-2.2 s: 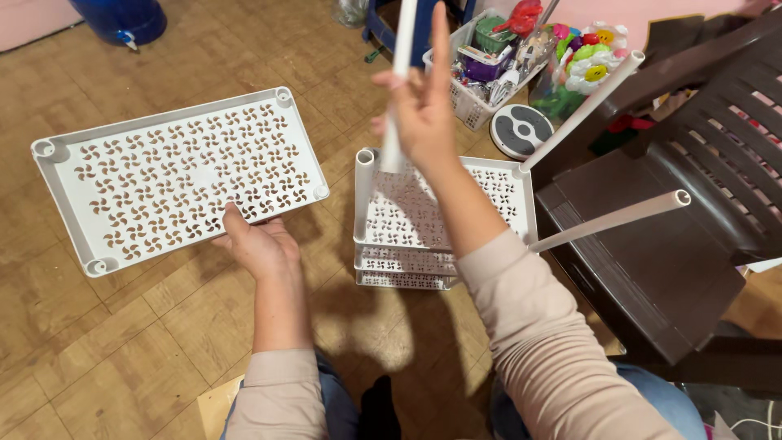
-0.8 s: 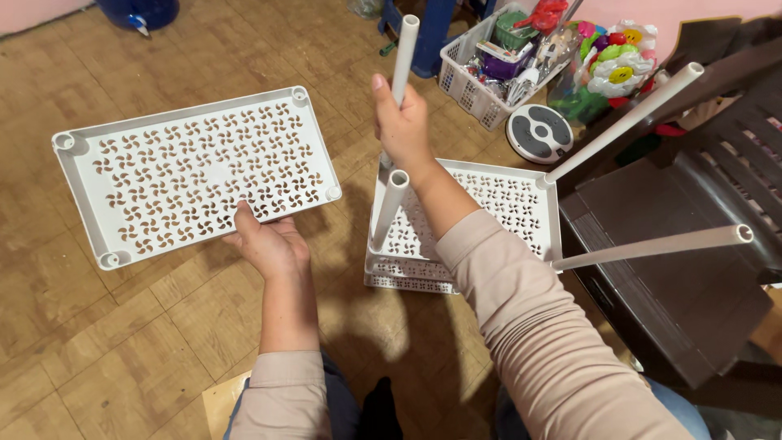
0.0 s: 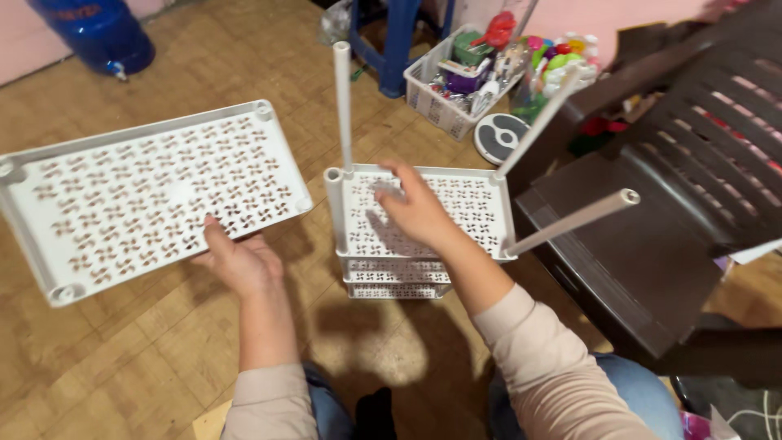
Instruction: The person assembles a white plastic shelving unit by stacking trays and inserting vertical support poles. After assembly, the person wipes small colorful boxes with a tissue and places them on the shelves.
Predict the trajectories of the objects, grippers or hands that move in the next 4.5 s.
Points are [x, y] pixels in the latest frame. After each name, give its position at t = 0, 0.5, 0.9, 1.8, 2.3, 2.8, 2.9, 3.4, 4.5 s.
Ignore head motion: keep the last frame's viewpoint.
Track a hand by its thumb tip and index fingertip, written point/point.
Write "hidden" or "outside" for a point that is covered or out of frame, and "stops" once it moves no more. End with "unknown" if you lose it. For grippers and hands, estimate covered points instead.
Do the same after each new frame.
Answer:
white perforated plastic tray: [156, 199] [117, 147] [302, 11] [471, 100] [469, 114] [458, 122] [460, 122] [457, 114] [447, 125]
left hand: [211, 220]/[179, 221] [114, 217]/[94, 167] [343, 81]/[358, 47] [300, 52]/[316, 48] [305, 69]/[326, 53] [305, 56]/[320, 57] [305, 59]/[319, 61] [325, 38]/[337, 59] [315, 50]/[335, 57]
right hand: [379, 197]/[385, 165] [448, 225]/[443, 196] [518, 140]/[540, 73] [590, 156]/[593, 132] [587, 167]/[588, 143] [583, 176]/[581, 152] [585, 178]/[581, 152] [587, 182]/[580, 156] [570, 198]/[571, 171]

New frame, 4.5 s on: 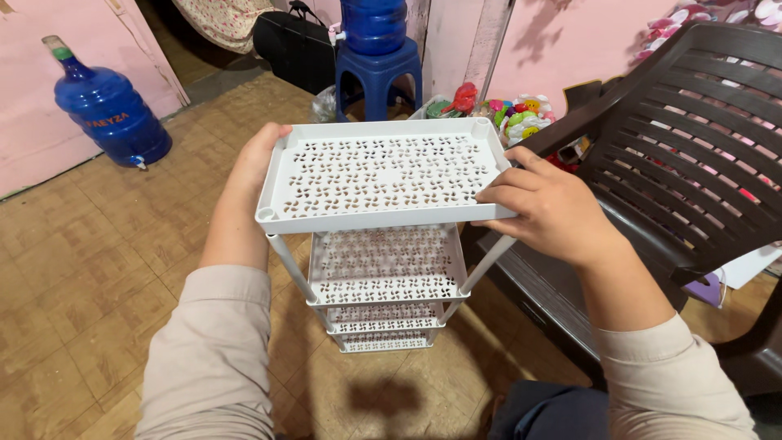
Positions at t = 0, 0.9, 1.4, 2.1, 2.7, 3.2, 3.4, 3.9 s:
left hand: [284, 127]/[303, 131] [269, 243]/[276, 223] [272, 238]/[274, 210] [470, 219]/[490, 180] [471, 223]/[498, 188] [476, 152]/[487, 116] [461, 161]/[477, 122] [451, 141]/[456, 92]
right hand: [490, 223]/[484, 200] [335, 251]/[320, 204] [312, 242]/[272, 211] [501, 229]/[501, 204] [472, 234]/[478, 202] [469, 165]/[471, 140] [460, 165]/[464, 140] [491, 103]/[493, 78]

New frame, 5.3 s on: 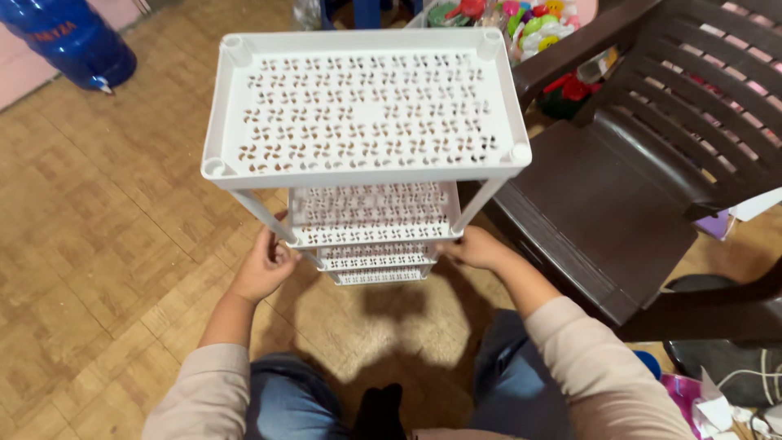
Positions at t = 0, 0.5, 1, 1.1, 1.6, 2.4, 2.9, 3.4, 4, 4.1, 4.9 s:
white perforated plastic tray: [367, 110] [371, 77] [378, 68] [378, 68] [378, 68] [382, 65] [318, 102] [250, 147] [195, 225] [200, 235] [205, 190]
white plastic shelving unit: [374, 208] [375, 179] [381, 176] [381, 176] [381, 176] [384, 174] [342, 207] [299, 233] [229, 256] [231, 263] [242, 237]
dark brown plastic armchair: [635, 165] [635, 165] [635, 165] [635, 165] [635, 165] [635, 165] [631, 149] [593, 132] [431, 93] [403, 94] [445, 93]
left hand: [297, 258]/[283, 216] [344, 249]/[331, 237] [354, 274]/[321, 252] [364, 288]/[341, 279] [416, 284]/[405, 265] [352, 246]/[344, 229] [280, 246]/[276, 235] [234, 275]/[231, 264] [193, 308]/[184, 293] [196, 303]/[186, 289] [210, 291]/[203, 281]
right hand: [450, 250]/[443, 232] [440, 181]/[441, 174] [456, 202]/[458, 188] [467, 199]/[468, 188] [503, 223]/[523, 187] [484, 178]/[488, 163] [483, 146]/[511, 129] [461, 122]/[490, 103] [307, 148]/[312, 123] [300, 150]/[300, 126] [526, 147]/[569, 130]

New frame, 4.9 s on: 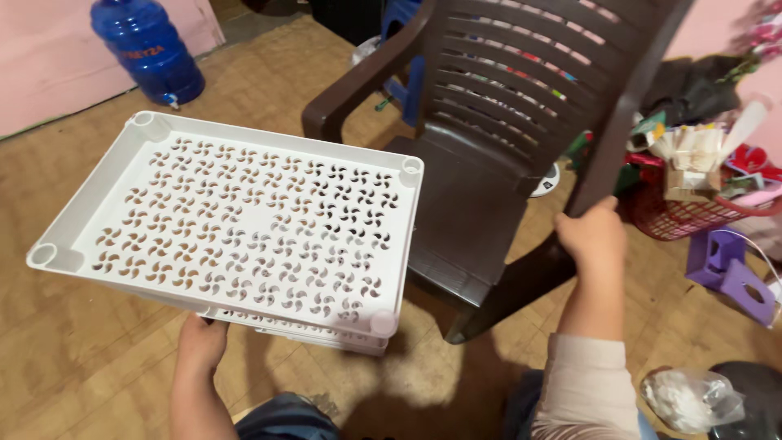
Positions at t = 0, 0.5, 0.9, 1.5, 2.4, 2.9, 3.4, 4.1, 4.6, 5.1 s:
white perforated plastic tray: [244, 220] [270, 197] [290, 188] [344, 167] [547, 170] [728, 200] [747, 206] [750, 179] outside outside
white plastic shelving unit: [269, 263] [288, 258] [305, 258] [348, 256] [498, 252] [614, 277] [636, 282] [641, 272] [682, 278] [696, 276]
dark brown plastic armchair: [483, 159] [377, 86] [305, 77] [408, 248] stops
left hand: [230, 309]/[226, 299] [240, 306]/[241, 295] [248, 298]/[246, 288] [273, 295]/[275, 284] [415, 266]/[419, 257] [522, 272]/[524, 264] [537, 272]/[535, 235] [556, 259]/[565, 224] [581, 258]/[597, 230] [598, 258]/[608, 235]
right hand: [561, 216]/[608, 205] [440, 139]/[481, 119] [372, 120]/[403, 101] [464, 205]/[463, 195] [596, 233]/[588, 217] [747, 276]/[738, 257] [750, 313]/[745, 296] [764, 325]/[762, 303] outside outside

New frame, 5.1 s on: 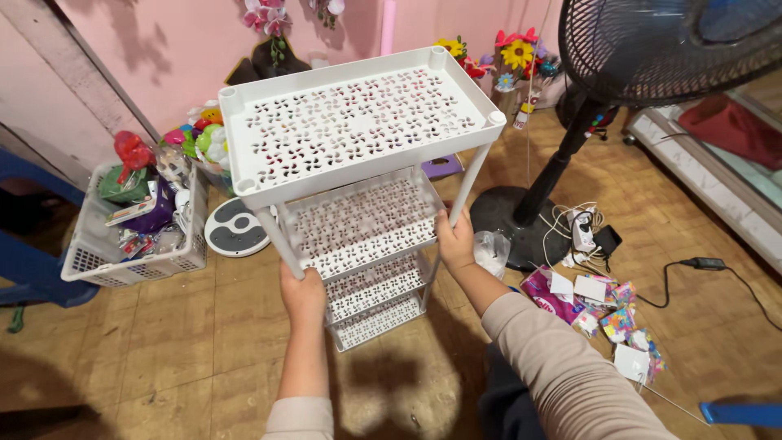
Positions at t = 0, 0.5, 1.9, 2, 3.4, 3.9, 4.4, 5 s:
white perforated plastic tray: [360, 120] [355, 89] [356, 117] [354, 120] [253, 156] [250, 152] [273, 135] [273, 135]
white plastic shelving unit: [362, 220] [367, 203] [378, 210] [377, 213] [342, 223] [333, 225] [337, 259] [337, 259]
left hand: [308, 270]/[297, 247] [311, 252]/[300, 229] [276, 263]/[286, 246] [287, 261]/[298, 251] [265, 264]/[268, 250] [243, 275]/[246, 258] [252, 292]/[231, 281] [390, 295]/[375, 263]
right hand: [440, 211]/[441, 205] [442, 202]/[442, 199] [457, 203]/[456, 209] [457, 203]/[456, 209] [421, 218]/[425, 198] [431, 227]/[439, 198] [447, 232]/[445, 220] [518, 238]/[515, 232]

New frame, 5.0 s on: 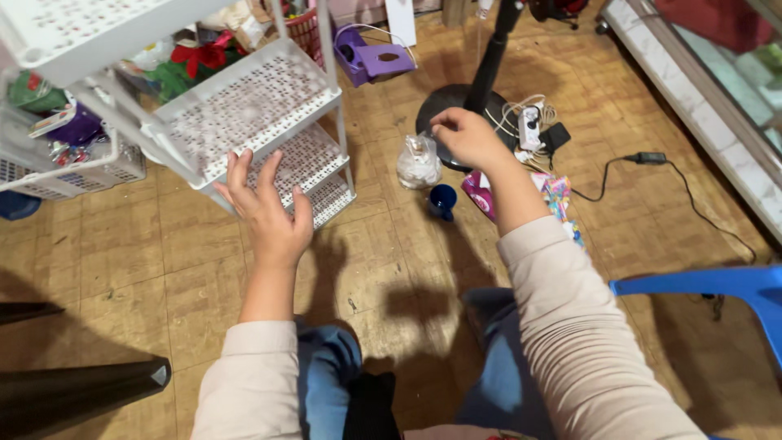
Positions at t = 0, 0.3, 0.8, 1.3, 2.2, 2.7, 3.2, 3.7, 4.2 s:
small colorful box: [545, 209] [545, 209] [545, 209] [545, 209] [542, 194] [476, 112] [450, 152] [426, 187] [422, 255]
white tissue: [490, 177] [490, 177] [490, 177] [490, 177] [490, 177] [486, 182] [483, 187] [498, 145] [387, 207]
left hand: [293, 187]/[268, 152] [364, 185]/[351, 158] [417, 199]/[415, 182] [444, 195]/[445, 179] [420, 194]/[421, 181] [424, 180]/[419, 175] [404, 176]/[403, 176] [376, 180]/[387, 174] [357, 221]/[392, 210]
right hand: [434, 129]/[433, 124] [497, 147]/[496, 145] [552, 190]/[551, 192] [529, 237]/[531, 233] [528, 221]/[529, 214] [457, 145]/[450, 147] [481, 198]/[498, 189] [513, 129]/[510, 130] [384, 261]/[378, 240]

